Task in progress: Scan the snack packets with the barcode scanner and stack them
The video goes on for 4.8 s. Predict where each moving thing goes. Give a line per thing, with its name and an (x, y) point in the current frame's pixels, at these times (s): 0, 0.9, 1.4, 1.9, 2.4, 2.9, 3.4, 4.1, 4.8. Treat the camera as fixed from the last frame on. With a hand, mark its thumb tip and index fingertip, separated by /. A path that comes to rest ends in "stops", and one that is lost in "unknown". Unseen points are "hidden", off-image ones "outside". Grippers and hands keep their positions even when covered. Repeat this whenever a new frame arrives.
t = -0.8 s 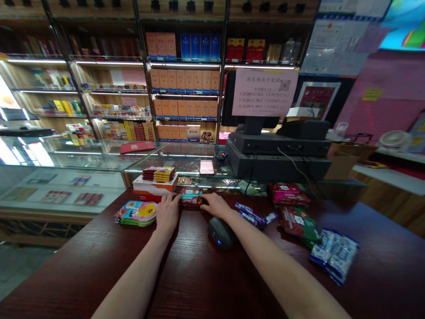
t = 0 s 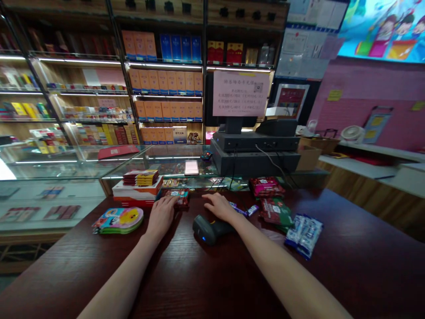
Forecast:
red and green snack packet: (276, 212) (276, 212) (276, 212) (276, 212) (280, 211) (281, 212) (280, 215) (259, 194) (231, 190)
left hand: (172, 206)/(179, 197) (203, 197)/(211, 195) (233, 201)/(240, 198) (262, 210)/(263, 200) (271, 213)/(268, 201) (271, 216)/(269, 203) (267, 216)/(269, 205) (254, 202)/(250, 185) (220, 192)/(217, 174)
right hand: (206, 205)/(202, 197) (244, 204)/(239, 198) (268, 207)/(263, 201) (284, 211)/(279, 205) (287, 214)/(284, 207) (281, 225)/(283, 206) (277, 232)/(277, 207) (253, 210)/(262, 190) (241, 194)/(250, 186)

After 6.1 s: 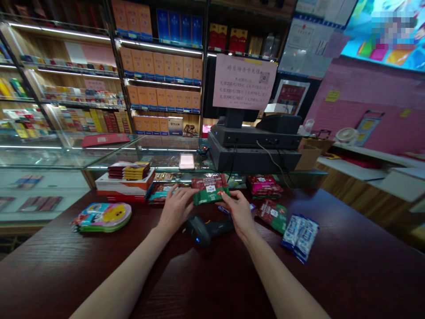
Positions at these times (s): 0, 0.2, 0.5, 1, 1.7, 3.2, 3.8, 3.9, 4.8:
red and green snack packet: (211, 189) (209, 191) (207, 193) (208, 195) (208, 199) (205, 201) (201, 199) (200, 199) (186, 190)
left hand: (193, 202)/(200, 192) (191, 201)/(197, 199) (187, 200)/(193, 200) (185, 199)/(191, 197) (193, 193)/(190, 191) (194, 209)/(194, 183) (191, 210)/(191, 186) (190, 210)/(190, 186) (178, 203)/(175, 179)
right hand: (223, 193)/(227, 195) (222, 194)/(225, 197) (223, 195)/(224, 190) (226, 201)/(223, 195) (224, 194)/(226, 198) (219, 197)/(219, 199) (219, 197)/(217, 190) (219, 198)/(217, 189) (218, 247)/(208, 216)

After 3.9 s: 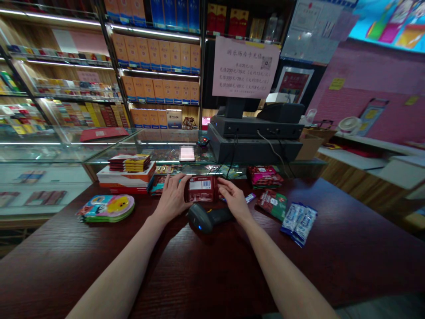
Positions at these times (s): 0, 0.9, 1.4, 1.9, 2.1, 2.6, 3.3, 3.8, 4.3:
red and green snack packet: (201, 189) (187, 181) (186, 182) (186, 182) (187, 183) (187, 182) (187, 183) (189, 182) (202, 188)
black handheld barcode scanner: (207, 218) (207, 219) (207, 216) (217, 200) (218, 200) (219, 201) (214, 211) (212, 219) (214, 220)
left hand: (191, 200)/(190, 176) (180, 193)/(175, 170) (179, 193)/(175, 170) (179, 192)/(175, 171) (179, 192)/(176, 171) (179, 192)/(176, 170) (179, 191)/(176, 170) (182, 192)/(179, 171) (192, 196)/(192, 174)
right hand: (220, 188)/(218, 180) (220, 233)/(210, 205) (220, 222)/(209, 206) (224, 212)/(218, 193) (225, 211)/(220, 194) (226, 213)/(220, 197) (224, 220)/(216, 200) (223, 228)/(213, 210) (225, 196)/(223, 186)

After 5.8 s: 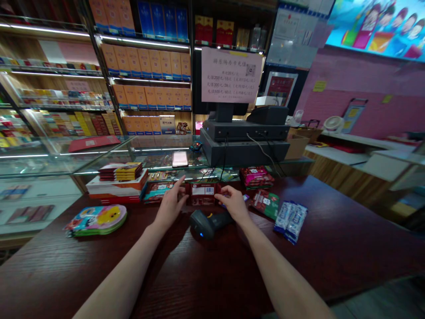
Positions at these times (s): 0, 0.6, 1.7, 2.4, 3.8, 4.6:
red and green snack packet: (203, 194) (201, 190) (203, 186) (202, 182) (163, 187) (158, 189)
left hand: (186, 195)/(185, 177) (183, 193)/(185, 192) (186, 196)/(190, 185) (186, 197)/(190, 181) (152, 199)/(152, 186) (145, 202)/(146, 191)
right hand: (215, 195)/(219, 195) (219, 193)/(217, 193) (215, 198)/(217, 187) (218, 195)/(216, 181) (178, 197)/(178, 187) (173, 199)/(173, 189)

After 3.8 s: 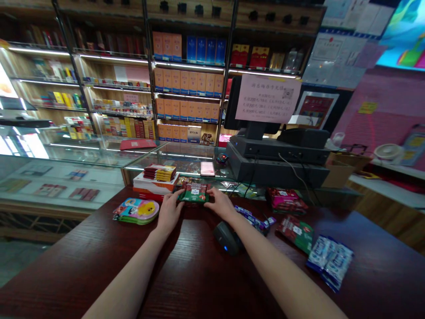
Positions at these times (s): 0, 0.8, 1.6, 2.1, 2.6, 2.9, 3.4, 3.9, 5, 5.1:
left hand: (182, 202)/(183, 190) (176, 203)/(178, 193) (176, 204)/(180, 194) (180, 203)/(185, 192) (187, 204)/(193, 193) (193, 206)/(199, 197) (206, 207)/(213, 200) (233, 205)/(239, 202) (287, 236)/(292, 230) (289, 238)/(294, 231)
right hand: (205, 205)/(206, 195) (199, 205)/(200, 196) (199, 207)/(199, 196) (204, 208)/(203, 195) (216, 207)/(214, 197) (230, 211)/(227, 201) (252, 215)/(250, 206) (275, 221)/(272, 213) (308, 228)/(303, 224) (309, 228)/(304, 224)

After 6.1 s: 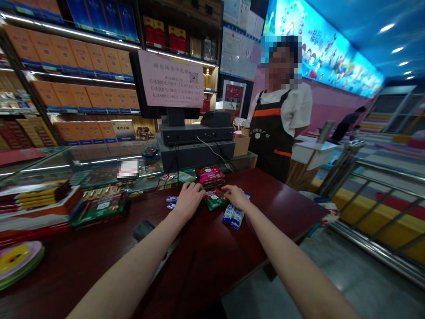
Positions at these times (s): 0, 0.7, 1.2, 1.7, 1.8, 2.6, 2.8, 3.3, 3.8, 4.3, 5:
red and green snack packet: (214, 198) (183, 190) (162, 192) (157, 191) (156, 192) (151, 195) (151, 196) (155, 195) (155, 198) (158, 199) (155, 204)
left hand: (201, 195)/(203, 198) (165, 188)/(168, 188) (139, 195)/(147, 192) (140, 213)/(141, 189) (142, 215)/(139, 190) (136, 213)/(138, 195) (133, 211)/(138, 198) (134, 201)/(131, 206) (141, 204)/(137, 189) (145, 212)/(140, 186) (140, 215)/(140, 188)
right hand: (227, 194)/(221, 190) (200, 187)/(196, 183) (180, 189)/(176, 188) (170, 196)/(169, 190) (168, 200)/(168, 190) (174, 202)/(163, 192) (174, 201)/(164, 195) (166, 195)/(169, 197) (169, 192)/(173, 195) (171, 191)/(175, 193) (163, 197)/(166, 197)

